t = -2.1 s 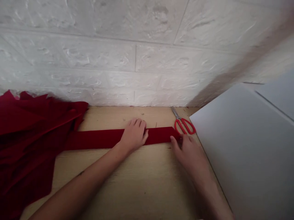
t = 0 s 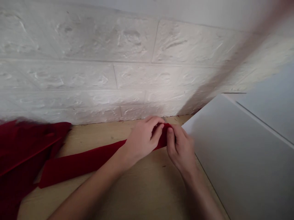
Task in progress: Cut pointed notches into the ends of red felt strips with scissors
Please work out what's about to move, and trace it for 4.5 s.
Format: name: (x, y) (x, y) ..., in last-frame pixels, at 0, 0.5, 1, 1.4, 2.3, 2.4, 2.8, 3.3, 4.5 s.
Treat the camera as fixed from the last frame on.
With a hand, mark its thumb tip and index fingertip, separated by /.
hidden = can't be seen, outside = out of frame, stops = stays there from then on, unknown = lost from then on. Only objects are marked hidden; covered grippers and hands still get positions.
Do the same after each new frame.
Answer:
red felt strip: (105, 156) (103, 156) (103, 156) (103, 156) (102, 154) (102, 154) (103, 155) (104, 155) (96, 158)
left hand: (163, 125)/(166, 126) (163, 125)/(166, 128) (161, 125)/(163, 128) (161, 126)/(163, 129) (160, 125)/(163, 129) (160, 126)/(163, 129) (160, 127)/(163, 130) (164, 128)/(165, 130) (161, 130)/(163, 133)
right hand: (169, 129)/(163, 130) (168, 130)/(169, 128) (168, 130)/(169, 129) (167, 130)/(167, 129) (164, 128)/(164, 129) (164, 128)/(165, 128) (163, 128)/(165, 129) (164, 128)/(166, 130) (164, 126)/(163, 132)

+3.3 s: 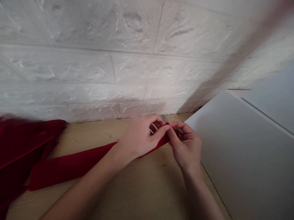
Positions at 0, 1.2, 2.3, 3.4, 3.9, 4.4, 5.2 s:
red felt strip: (100, 155) (92, 158) (113, 150) (110, 145) (111, 145) (111, 144) (93, 143)
left hand: (166, 126)/(166, 128) (163, 127)/(164, 131) (115, 134)/(106, 136) (87, 133)/(82, 138) (86, 127)/(90, 125) (161, 154)/(152, 131) (155, 131)/(151, 131)
right hand: (166, 126)/(167, 127) (166, 123)/(165, 130) (158, 127)/(158, 135) (158, 131)/(161, 137) (160, 133)/(159, 137) unknown

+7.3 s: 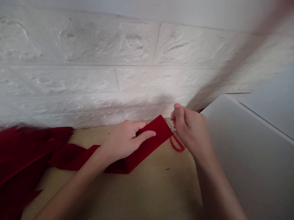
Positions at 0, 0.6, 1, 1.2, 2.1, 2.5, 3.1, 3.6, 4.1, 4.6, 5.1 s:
red felt strip: (123, 165) (124, 164) (125, 164) (125, 161) (109, 153) (112, 154) (115, 155) stops
red-handled scissors: (174, 136) (174, 136) (174, 136) (174, 136) (168, 136) (151, 149) (152, 146) stops
left hand: (157, 131)/(143, 141) (156, 132)/(142, 141) (154, 128)/(141, 137) (151, 126)/(138, 136) (133, 109)/(123, 122) (135, 111)/(124, 123) (140, 115)/(129, 127) (139, 115)/(132, 126) (140, 116)/(134, 126) (139, 115)/(132, 127) (140, 116)/(136, 127)
right hand: (174, 106)/(173, 124) (159, 116)/(168, 131) (160, 114)/(171, 130) (176, 113)/(174, 126) (166, 150)/(159, 137) (146, 168)/(141, 148) (150, 158)/(144, 152) (151, 156)/(146, 154) (149, 155)/(146, 154) stops

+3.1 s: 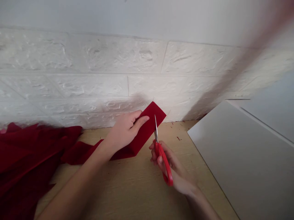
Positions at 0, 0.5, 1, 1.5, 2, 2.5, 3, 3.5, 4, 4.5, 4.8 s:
red felt strip: (126, 152) (126, 152) (126, 152) (125, 152) (125, 152) (124, 153) (126, 154) (126, 156) (126, 158) (127, 160) (127, 161)
left hand: (148, 116)/(138, 127) (147, 116)/(140, 127) (148, 117)/(142, 127) (147, 117)/(140, 128) (148, 118)/(143, 128) (149, 119)/(141, 130) (151, 122)/(143, 131) (153, 124)/(145, 134) (155, 127)/(146, 136) (154, 123)/(148, 132) (153, 124)/(147, 133)
right hand: (158, 155)/(150, 152) (158, 154)/(152, 153) (157, 152)/(153, 153) (157, 152)/(152, 154) (156, 152)/(153, 155) (156, 151)/(152, 154) (156, 150)/(153, 155) (157, 149)/(156, 156) (159, 147)/(156, 155) (158, 150)/(156, 157) (156, 150)/(156, 157)

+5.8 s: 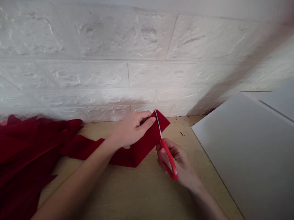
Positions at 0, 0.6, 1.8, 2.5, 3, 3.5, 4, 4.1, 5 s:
red felt strip: (126, 157) (127, 159) (127, 160) (127, 161) (127, 162) (129, 159) (131, 159) (131, 160) (116, 149)
red-handled scissors: (163, 141) (164, 140) (164, 140) (165, 139) (166, 138) (178, 132) (179, 135) (181, 135) (185, 144)
left hand: (158, 119)/(150, 129) (158, 122)/(152, 132) (159, 124)/(151, 134) (160, 126)/(155, 136) (160, 128)/(154, 137) (163, 123)/(156, 134) (164, 122)/(156, 133) (164, 122)/(155, 133) (162, 120)/(160, 130)
right hand: (158, 146)/(159, 154) (162, 144)/(161, 153) (160, 145)/(160, 152) (162, 142)/(162, 151) (162, 140)/(161, 150) (174, 133)/(171, 140) (163, 141)/(168, 144) (164, 141)/(169, 144) (163, 145)/(171, 149)

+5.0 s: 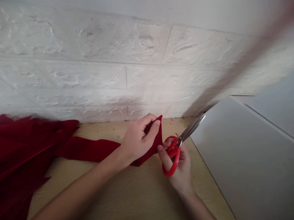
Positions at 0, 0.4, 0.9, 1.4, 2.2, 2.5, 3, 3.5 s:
red-handled scissors: (179, 144) (179, 144) (165, 144) (163, 144) (163, 144) (166, 140) (164, 144) (163, 145)
right hand: (158, 144)/(166, 149) (158, 145)/(165, 149) (159, 148)/(158, 149) (154, 148)/(157, 152) (155, 147)/(159, 154) (160, 143)/(161, 152) (158, 147)/(159, 154) (157, 149)/(158, 154)

